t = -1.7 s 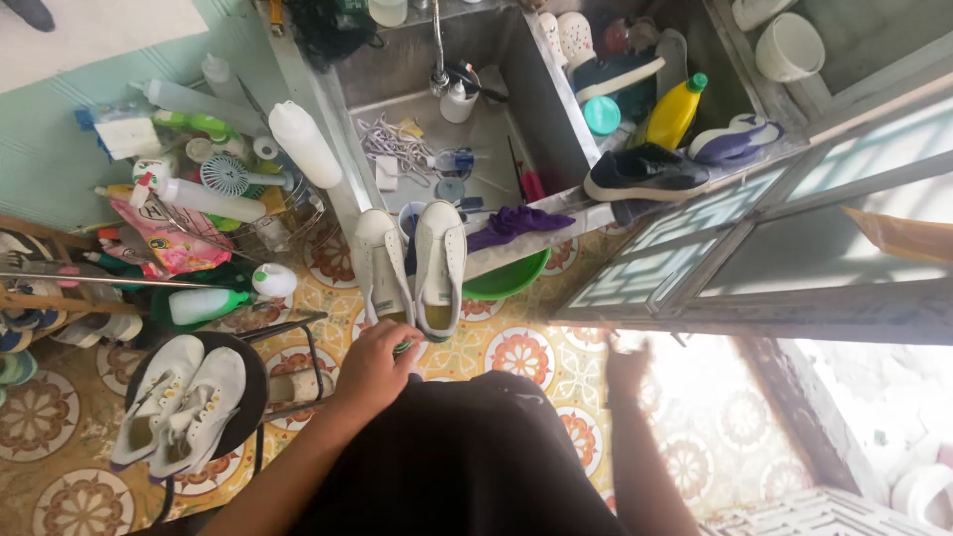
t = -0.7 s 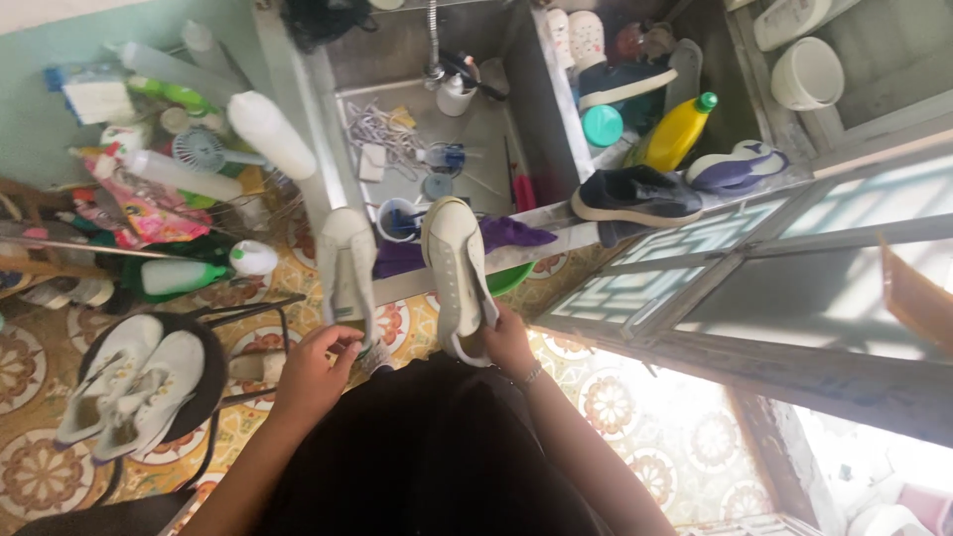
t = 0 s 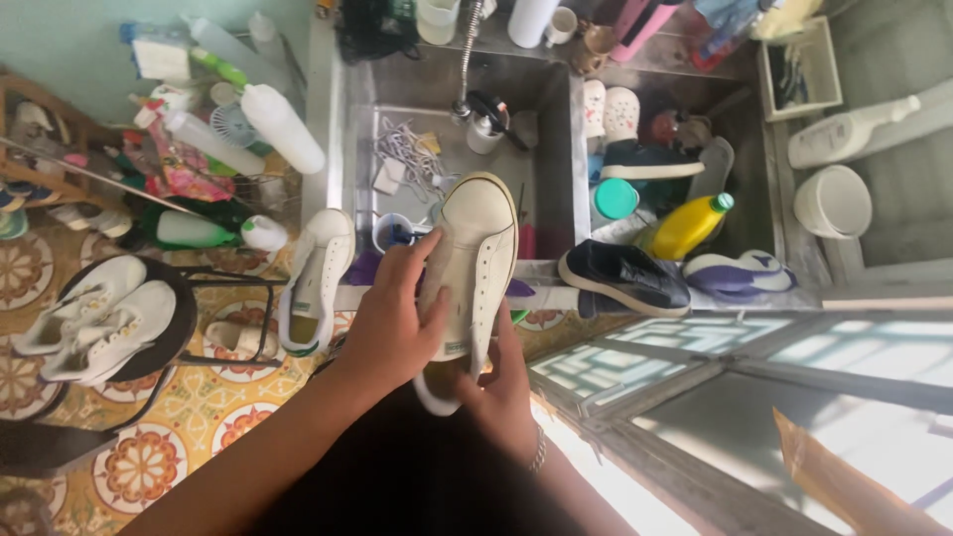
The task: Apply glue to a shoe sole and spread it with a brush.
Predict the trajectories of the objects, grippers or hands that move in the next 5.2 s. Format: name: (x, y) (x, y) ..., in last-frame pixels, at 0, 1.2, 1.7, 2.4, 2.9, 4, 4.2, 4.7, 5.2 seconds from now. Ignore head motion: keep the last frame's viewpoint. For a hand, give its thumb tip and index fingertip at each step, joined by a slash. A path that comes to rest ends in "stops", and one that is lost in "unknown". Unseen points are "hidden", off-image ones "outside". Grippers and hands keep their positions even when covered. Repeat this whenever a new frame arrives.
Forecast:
white laceless sneaker with green heel tab: (469, 283) (98, 334) outside outside outside outside outside outside (99, 293)
left hand: (453, 298)/(436, 236) (290, 409)/(288, 268) (218, 478)/(224, 504) outside outside outside outside/(119, 524) (234, 396)/(253, 313) (308, 303)/(315, 217)
right hand: (464, 374)/(502, 299) (430, 335)/(408, 312) (413, 381)/(391, 343) (409, 437)/(413, 381) (402, 449)/(411, 392) (400, 438)/(410, 383) (403, 402)/(376, 380) (388, 367)/(400, 328) (406, 334)/(413, 301)

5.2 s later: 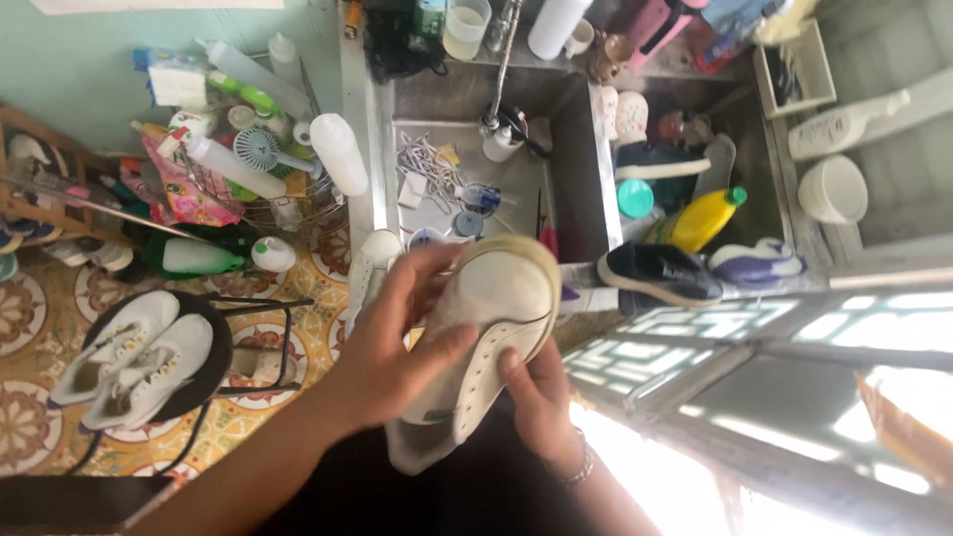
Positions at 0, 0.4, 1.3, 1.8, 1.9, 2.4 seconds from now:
white laceless sneaker with green heel tab: (479, 345) (461, 303) (376, 89) (334, 73) (333, 75) (355, 78)
left hand: (473, 330)/(462, 246) (449, 219)/(447, 208) (341, 411)/(341, 394) (327, 432)/(320, 411) (321, 429)/(315, 409) (343, 322)/(340, 310)
right hand: (513, 352)/(508, 318) (469, 401)/(459, 307) (419, 126)/(410, 118) (375, 111)/(373, 97) (384, 116)/(385, 105) (503, 288)/(504, 275)

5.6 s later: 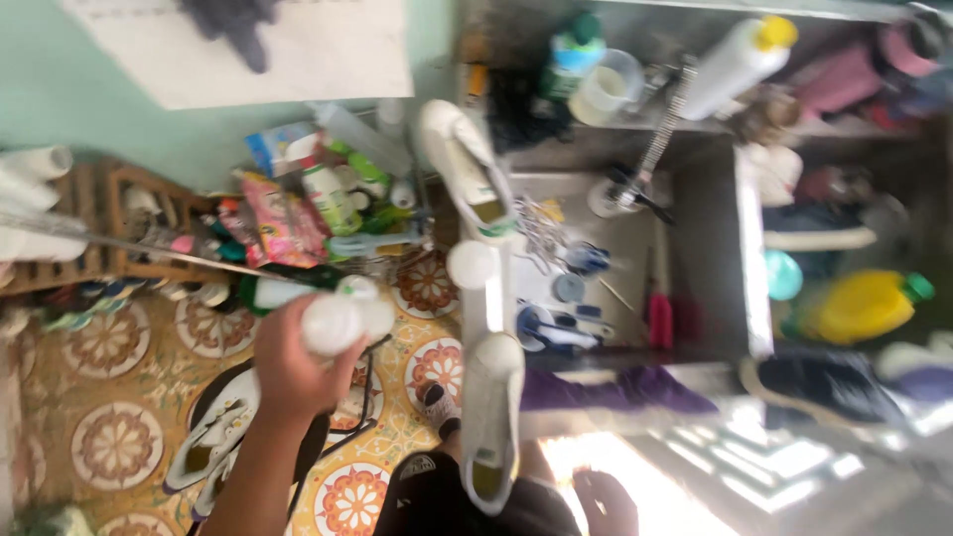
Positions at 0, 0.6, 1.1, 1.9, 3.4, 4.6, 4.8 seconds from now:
translucent squeeze bottle of glue: (340, 322) outside outside (833, 461) (837, 478) stops
purple and white shoe sole: (916, 372) (916, 372) (916, 372) (916, 372) outside outside outside
left hand: (363, 336)/(319, 298) outside/(663, 530) outside outside/(679, 535) outside outside outside
right hand: (566, 535)/(568, 518) outside/(595, 499) (756, 531)/(788, 499) (760, 448)/(799, 431) outside outside/(816, 519) outside/(787, 522)

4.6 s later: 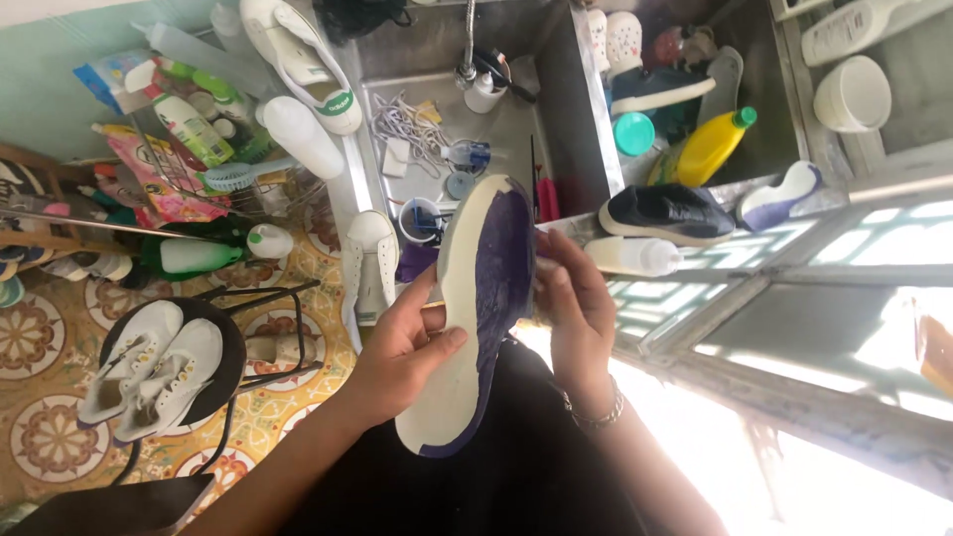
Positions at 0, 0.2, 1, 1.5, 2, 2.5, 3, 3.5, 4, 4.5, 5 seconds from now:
purple and white shoe sole: (474, 310) (470, 319) (403, 330) (403, 345) (402, 348) (455, 276) (496, 280) (405, 303) (392, 291) (386, 268) (388, 260)
small dark-handled brush: hidden hidden hidden hidden hidden hidden hidden hidden (501, 211) (495, 191) (512, 190)
left hand: (463, 333)/(462, 261) (458, 344)/(459, 267) (396, 202)/(412, 183) (420, 233)/(421, 216) (413, 231)/(412, 215) (435, 326)/(438, 285) (433, 410)/(445, 334) (413, 306)/(437, 285) (411, 302)/(402, 286) (408, 278)/(401, 266) (412, 274)/(407, 259)
right hand: (552, 273)/(551, 235) (516, 297)/(535, 247) (466, 267)/(463, 244) (463, 253)/(461, 256) (474, 272)/(461, 267) (522, 286)/(521, 245) (564, 283)/(561, 244) (467, 278)/(461, 255) (480, 215)/(491, 200) (501, 192)/(502, 194) (539, 178)/(537, 179)

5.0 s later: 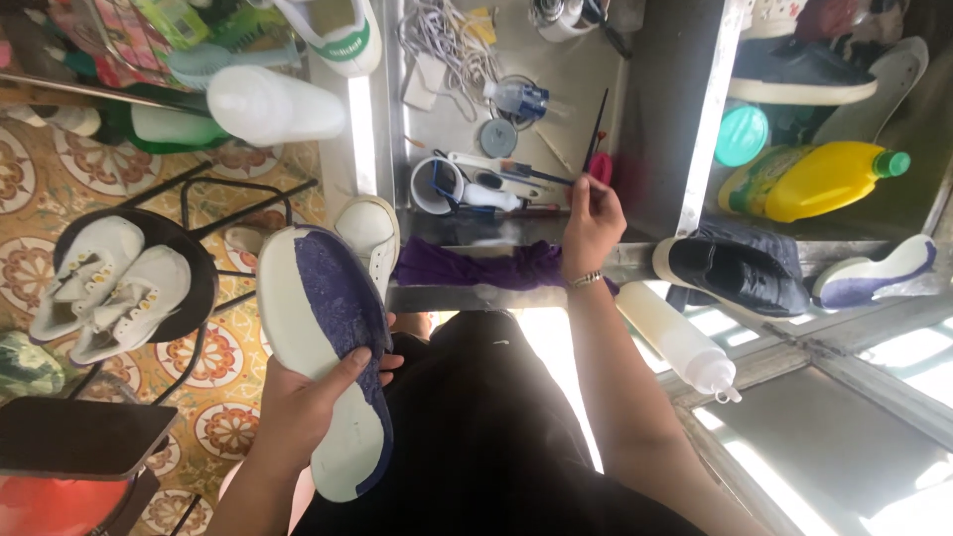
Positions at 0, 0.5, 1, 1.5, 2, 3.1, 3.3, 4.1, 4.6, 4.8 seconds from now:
purple and white shoe sole: (328, 357) (339, 374) (374, 340) (401, 340) (413, 332) (325, 430) (313, 434) (279, 458) (251, 463) (257, 454)
thin paintbrush with dark blue handle: (596, 131) (596, 131) (596, 131) (568, 118) (614, 116) (491, 344) (508, 393) (508, 349) (501, 324) (494, 329)
small dark-handled brush: (545, 176) (519, 213) (536, 213) (536, 213) (536, 213) hidden hidden hidden hidden hidden
left hand: (366, 351)/(368, 314) (374, 368)/(380, 331) (401, 349)/(397, 309) (415, 365)/(392, 335) (437, 350)/(438, 329) (351, 428)/(356, 397) (340, 435)/(349, 400) (312, 466)/(329, 429) (289, 474)/(305, 430) (289, 464)/(310, 429)
right hand: (582, 180)/(580, 179) (500, 219)/(498, 198) (580, 159)/(586, 152) (563, 150)/(579, 139) (630, 104)/(632, 104) (498, 319)/(495, 318) (501, 350)/(496, 350) (494, 314)/(498, 313) (494, 289)/(503, 295) (478, 294)/(484, 296)

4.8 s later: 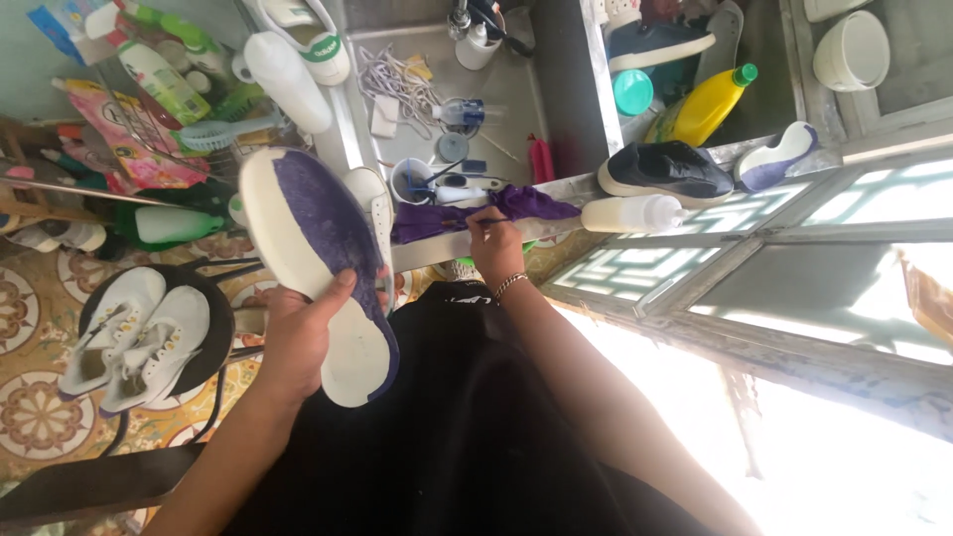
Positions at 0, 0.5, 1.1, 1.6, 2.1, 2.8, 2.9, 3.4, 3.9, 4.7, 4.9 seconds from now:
translucent squeeze bottle of glue: (631, 214) (631, 214) (631, 214) (631, 214) (631, 214) (662, 214) (642, 226) (593, 261) (574, 293) (590, 281) (585, 278)
purple and white shoe sole: (323, 272) (300, 272) (375, 251) (449, 235) (538, 203) (546, 211) (553, 209) (531, 200) (519, 215) (512, 211) (526, 208)
thin paintbrush with dark blue handle: (488, 220) (482, 266) (527, 293) (594, 280) (670, 263) hidden hidden hidden hidden hidden (601, 241)
left hand: (351, 274)/(361, 256) (325, 274)/(336, 254) (441, 302)/(427, 262) (505, 278)/(499, 257) (588, 233)/(575, 225) (610, 249)/(595, 229) (617, 248)/(600, 221) (596, 250)/(581, 226) (573, 268)/(567, 254) (571, 264)/(559, 272) (585, 252)/(570, 248)
right hand: (470, 221)/(475, 220) (483, 267)/(468, 260) (547, 289)/(546, 277) (610, 274)/(606, 264) (649, 241)/(684, 227) (612, 236)/(626, 220) (620, 226)/(625, 220) (581, 295)/(581, 247) (586, 331)/(579, 285) (592, 322)/(606, 280) (587, 311)/(614, 272)

